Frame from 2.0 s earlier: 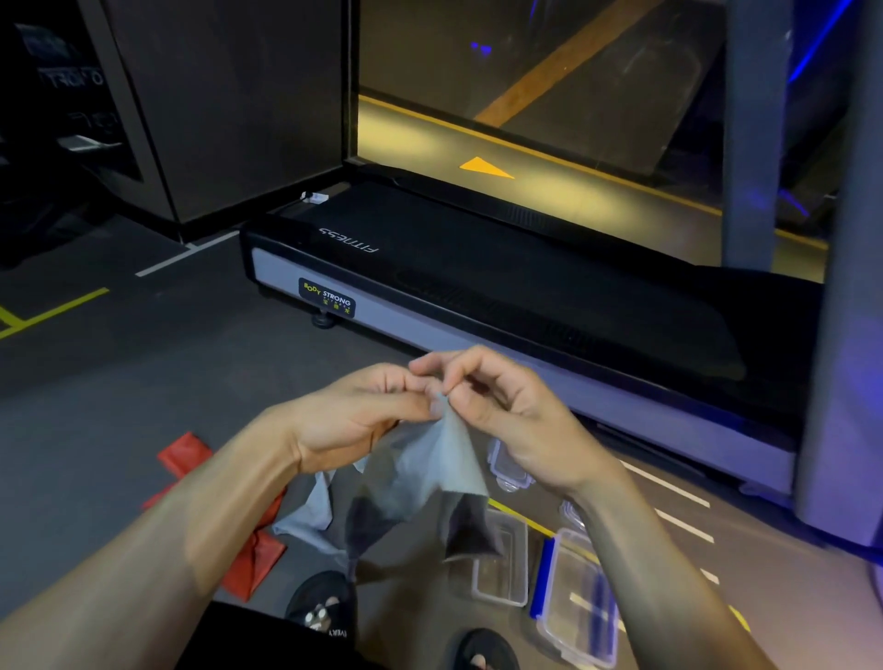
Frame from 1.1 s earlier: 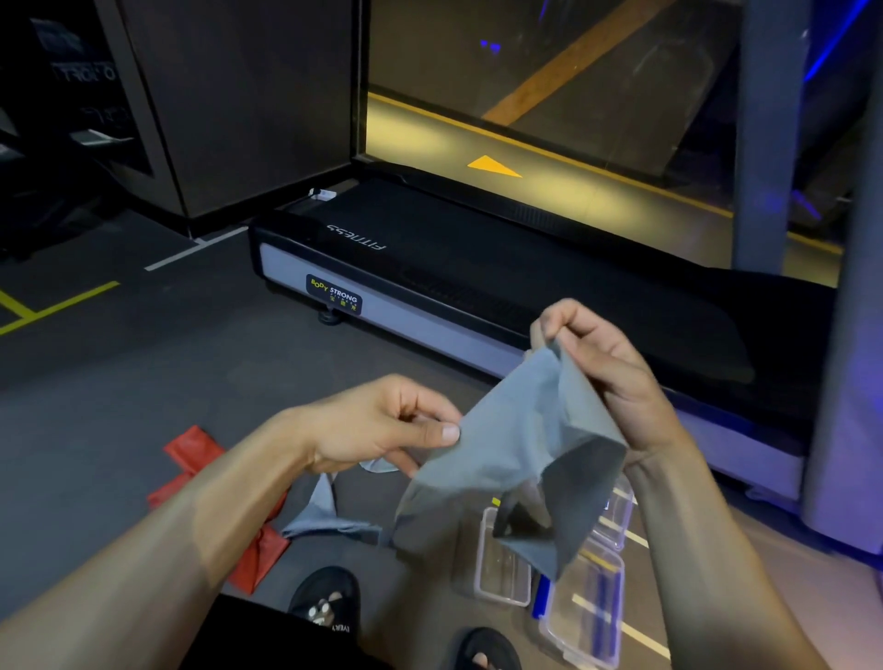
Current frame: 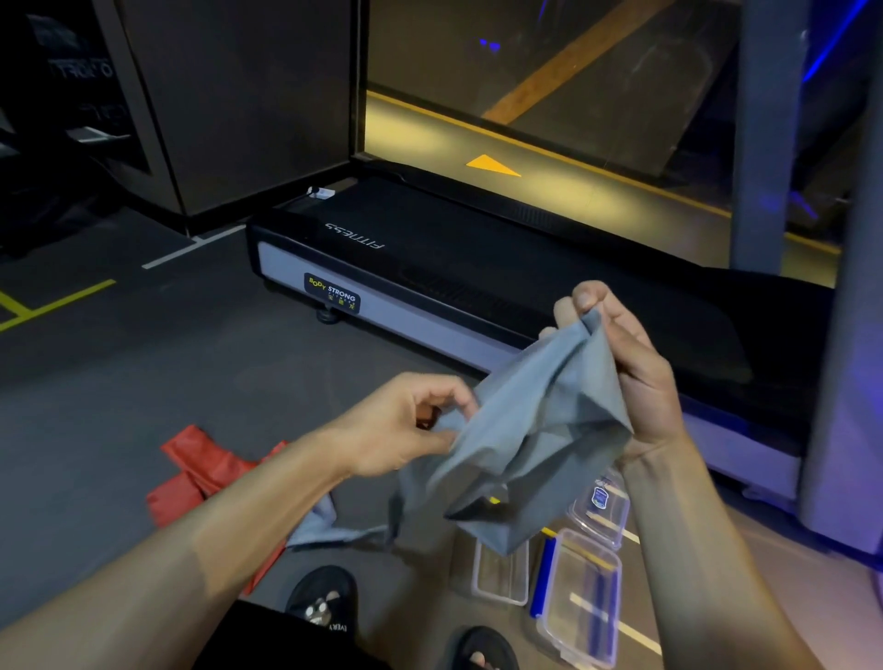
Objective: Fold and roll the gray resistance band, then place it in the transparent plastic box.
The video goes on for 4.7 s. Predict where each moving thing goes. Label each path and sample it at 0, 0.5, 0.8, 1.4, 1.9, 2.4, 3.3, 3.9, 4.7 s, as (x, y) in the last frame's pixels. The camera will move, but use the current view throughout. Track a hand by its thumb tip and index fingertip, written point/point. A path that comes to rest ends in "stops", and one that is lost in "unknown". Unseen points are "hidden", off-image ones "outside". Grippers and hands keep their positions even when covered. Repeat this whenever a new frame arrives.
gray resistance band: (531, 431) (544, 418) (545, 418) (558, 409) (558, 406) (559, 400) (476, 414) (471, 415) (414, 432)
left hand: (453, 441)/(478, 419) (457, 466)/(490, 417) (459, 451)/(490, 438) (475, 409)/(475, 392) (472, 413)/(475, 411) (468, 403)/(463, 420) (425, 402)/(459, 409) (428, 405)/(448, 416) (425, 387)/(440, 397)
right hand: (584, 307)/(571, 312) (601, 301)/(587, 305) (604, 300)/(586, 303) (627, 304)/(612, 304) (626, 306)/(613, 305) (622, 308)/(610, 309) (548, 371)/(546, 373) (545, 376)/(544, 379) (552, 364)/(547, 365)

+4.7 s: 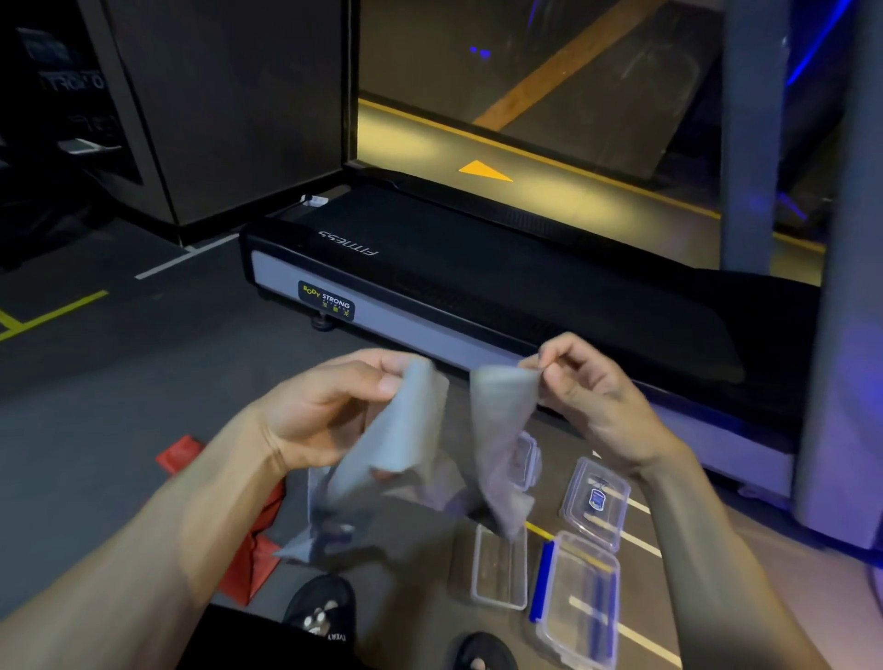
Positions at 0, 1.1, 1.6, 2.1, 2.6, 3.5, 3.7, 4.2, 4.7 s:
gray resistance band: (407, 439) (407, 472) (494, 445) (502, 437) (515, 422) (517, 418) (509, 414) stops
left hand: (416, 394)/(432, 403) (439, 423)/(446, 429) (442, 416)/(451, 443) (449, 442)/(451, 452) (443, 414)/(454, 434) (456, 458)/(479, 392) (448, 459)/(474, 417) (436, 457)/(468, 426) (460, 458)/(492, 428)
right hand: (542, 368)/(538, 370) (446, 402)/(441, 404) (510, 341)/(510, 349) (553, 325)/(543, 331) (567, 321)/(556, 327) (547, 306)/(542, 309) (558, 295)/(553, 301) (549, 299)/(545, 304) (541, 308)/(535, 311)

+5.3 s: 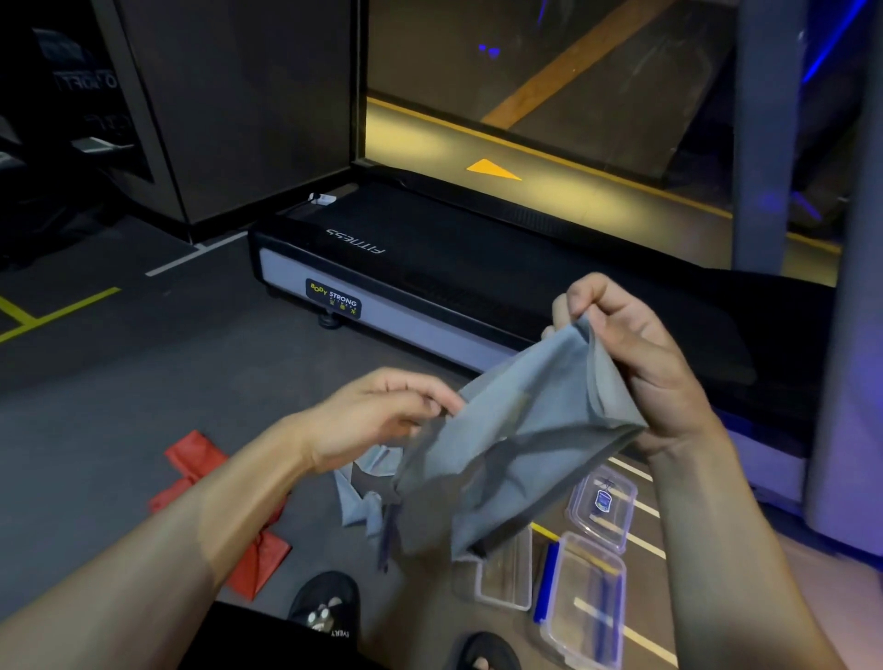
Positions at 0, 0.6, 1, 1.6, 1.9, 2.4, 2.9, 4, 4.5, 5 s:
gray resistance band: (531, 421) (557, 389) (557, 390) (542, 407) (504, 408) (399, 437) (526, 455) (432, 478) (520, 438) (493, 418)
left hand: (447, 412)/(466, 414) (473, 404)/(459, 395) (476, 407)/(471, 382) (457, 421)/(437, 423) (426, 405)/(409, 405) (425, 398)/(419, 405) (433, 405)/(424, 407) (452, 436)/(458, 448) (456, 443)/(458, 448) (463, 396)/(446, 419)
right hand: (579, 310)/(565, 315) (598, 297)/(591, 298) (600, 295)/(593, 296) (587, 313)/(584, 316) (546, 356)/(544, 365) (519, 371)/(516, 375) (566, 323)/(562, 321) (456, 401)/(458, 408) (521, 341)/(515, 345) (553, 309)/(550, 313)

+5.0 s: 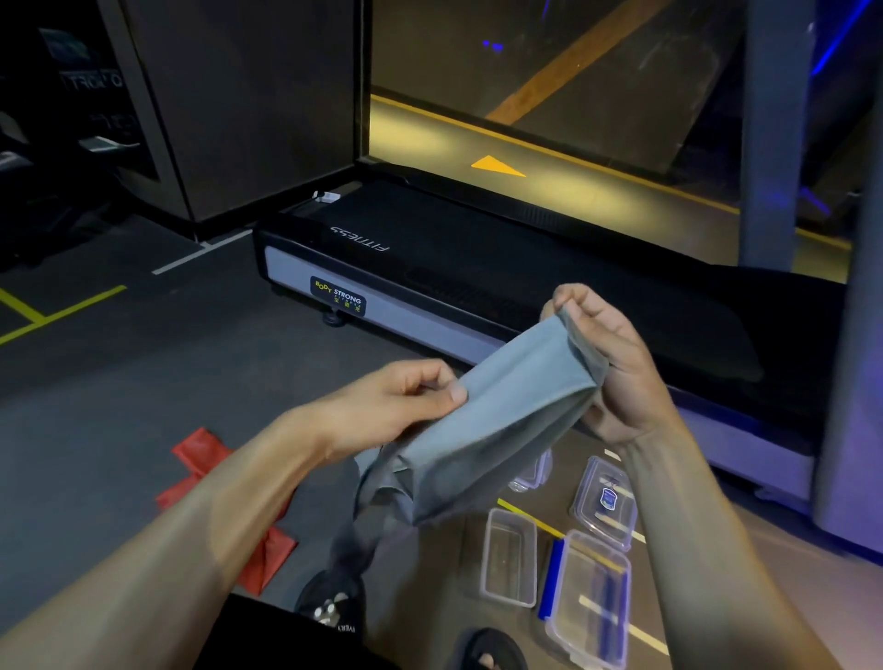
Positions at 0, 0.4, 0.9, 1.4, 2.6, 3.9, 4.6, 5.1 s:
gray resistance band: (499, 414) (512, 395) (515, 417) (527, 410) (539, 405) (505, 408) (488, 409) (454, 451)
left hand: (469, 393)/(452, 416) (456, 394)/(445, 409) (459, 441)/(445, 457) (477, 431)/(468, 431) (483, 420)/(464, 423) (465, 392)/(467, 408) (459, 384)/(478, 398) (469, 384)/(478, 400)
right hand: (560, 305)/(556, 309) (567, 297)/(564, 300) (569, 305)/(562, 309) (566, 297)/(565, 303) (589, 302)/(586, 308) (569, 346)/(565, 348) (548, 350)/(546, 360) (502, 378)/(499, 381)

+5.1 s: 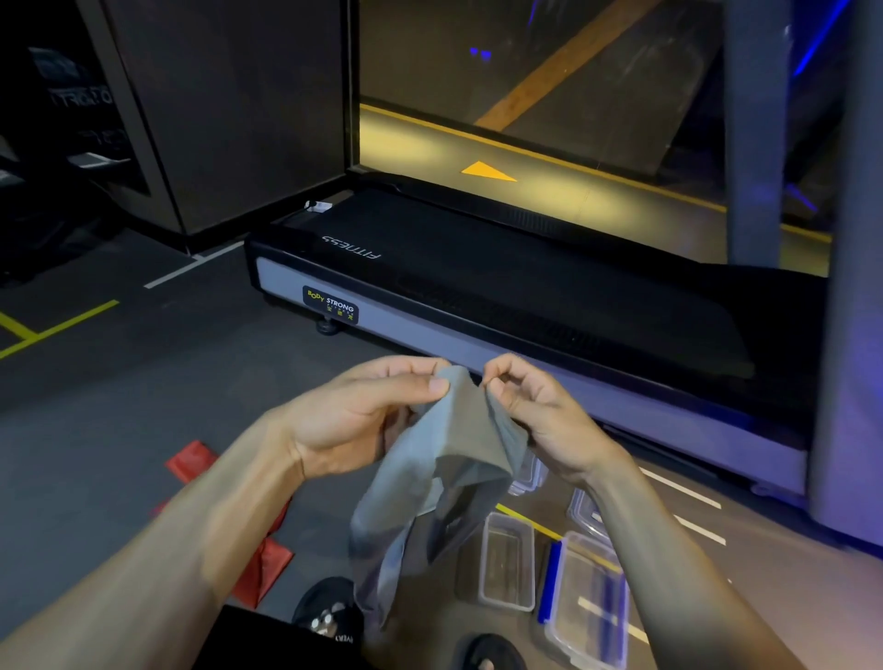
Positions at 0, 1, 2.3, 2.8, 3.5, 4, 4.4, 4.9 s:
gray resistance band: (439, 456) (440, 466) (503, 420) (467, 425) (442, 473) (423, 484) (497, 413) (502, 420)
left hand: (451, 389)/(461, 404) (450, 389)/(452, 397) (463, 430)/(460, 434) (435, 415)/(455, 420) (447, 408)/(453, 422) (445, 420)/(453, 436) (460, 440)/(449, 445) (455, 434)/(456, 454)
right hand: (486, 381)/(483, 384) (540, 319)/(534, 321) (538, 316)/(532, 322) (526, 356)/(525, 361) (506, 333)/(507, 336) (446, 396)/(447, 402) (541, 311)/(536, 313) (550, 305)/(543, 308)

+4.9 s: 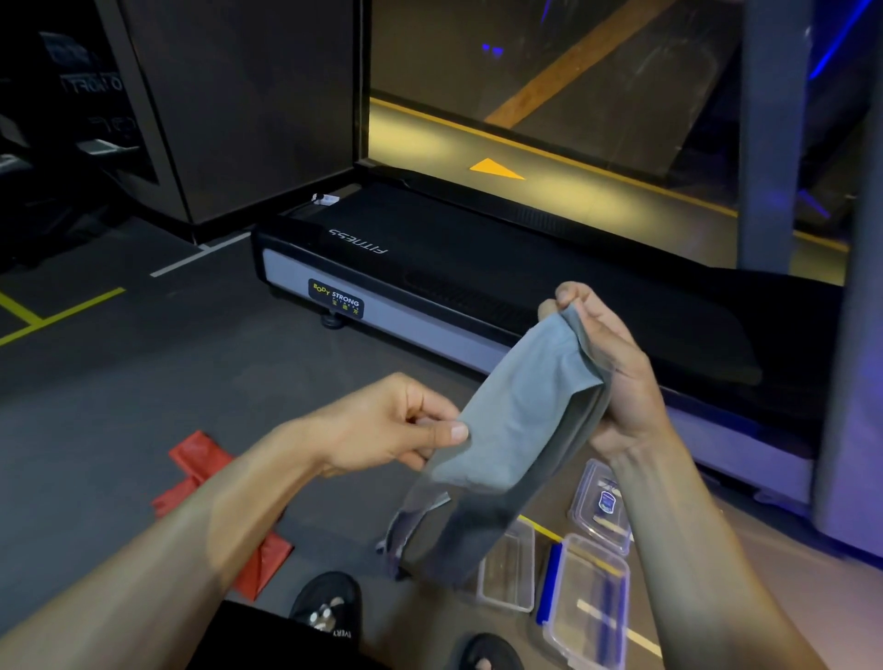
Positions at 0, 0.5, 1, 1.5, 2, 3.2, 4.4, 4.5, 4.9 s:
gray resistance band: (513, 421) (515, 411) (510, 416) (493, 414) (398, 445) (496, 415) (501, 405) (495, 394) (452, 459)
left hand: (464, 434)/(465, 455) (471, 420)/(459, 423) (460, 430)/(462, 430) (434, 423)/(412, 421) (431, 373)/(418, 384) (449, 444)/(447, 454) (436, 397)/(414, 401) (427, 389)/(410, 390) (448, 430)/(432, 434)
right hand: (566, 306)/(559, 309) (573, 297)/(558, 305) (564, 304)/(557, 308) (555, 320)/(554, 325) (485, 370)/(485, 373) (551, 290)/(551, 294) (574, 302)/(573, 305) (562, 313)/(561, 317) (521, 357)/(523, 362)

